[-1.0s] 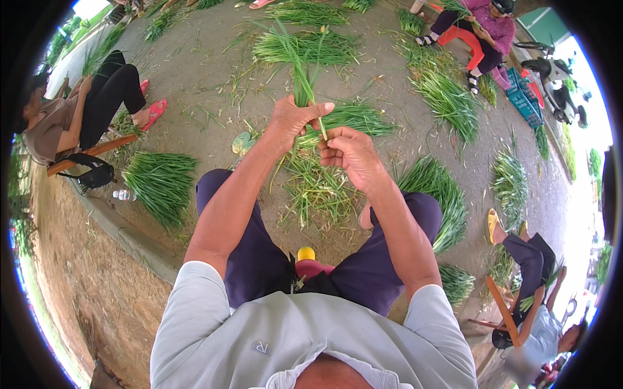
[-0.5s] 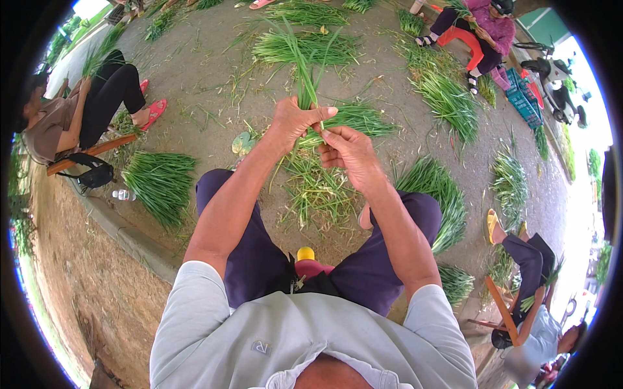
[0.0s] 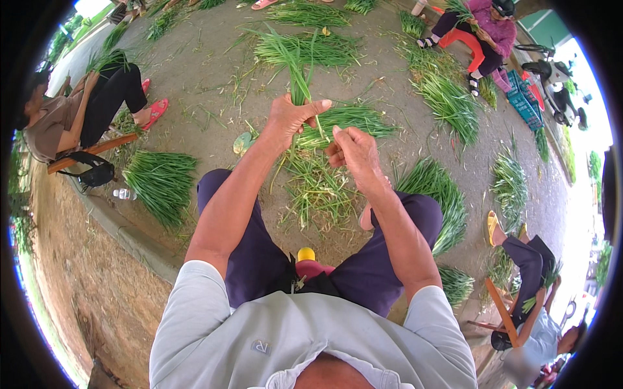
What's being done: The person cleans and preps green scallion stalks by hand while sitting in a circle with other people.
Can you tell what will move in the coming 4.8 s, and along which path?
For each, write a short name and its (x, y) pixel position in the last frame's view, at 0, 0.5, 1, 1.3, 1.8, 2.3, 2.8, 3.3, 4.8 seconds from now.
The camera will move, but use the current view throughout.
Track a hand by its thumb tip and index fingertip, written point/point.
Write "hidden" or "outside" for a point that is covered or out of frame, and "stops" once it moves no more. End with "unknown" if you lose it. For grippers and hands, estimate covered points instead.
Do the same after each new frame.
small bunch of green scallions: (300, 84) (312, 90) (301, 86) (307, 87) (300, 86) (303, 86) (307, 96) (296, 92) (289, 138)
left hand: (329, 103)/(312, 109) (338, 113)/(320, 119) (331, 106)/(312, 112) (333, 110)/(315, 116) (330, 105)/(311, 112) (331, 106)/(315, 110) (326, 110)/(312, 112) (314, 110)/(301, 115) (295, 112)/(297, 125)
right hand: (335, 129)/(334, 142) (325, 137)/(324, 141) (340, 132)/(343, 137) (327, 137)/(327, 142) (330, 144)/(332, 150) (329, 140)/(329, 141) (310, 146)/(317, 160) (334, 124)/(333, 116) (446, 222)/(444, 228)

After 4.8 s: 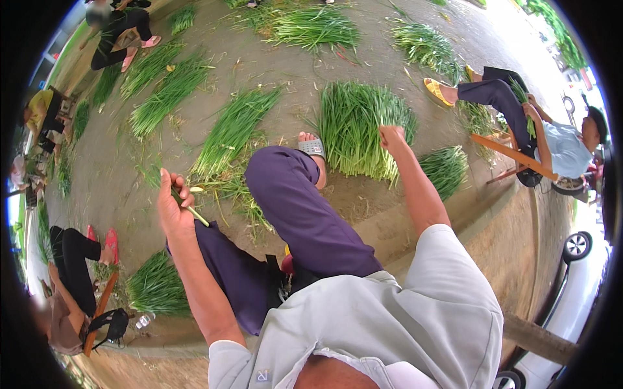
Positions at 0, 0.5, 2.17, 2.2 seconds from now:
small bunch of green scallions: (175, 193) (181, 191) (214, 167) (214, 168)
left hand: (161, 171)/(172, 178) (165, 168)/(175, 173) (247, 189)/(228, 174) (249, 193)/(229, 176)
right hand: (379, 124)/(381, 130) (383, 143)/(386, 147) (223, 168)/(229, 176) (223, 170)/(230, 177)

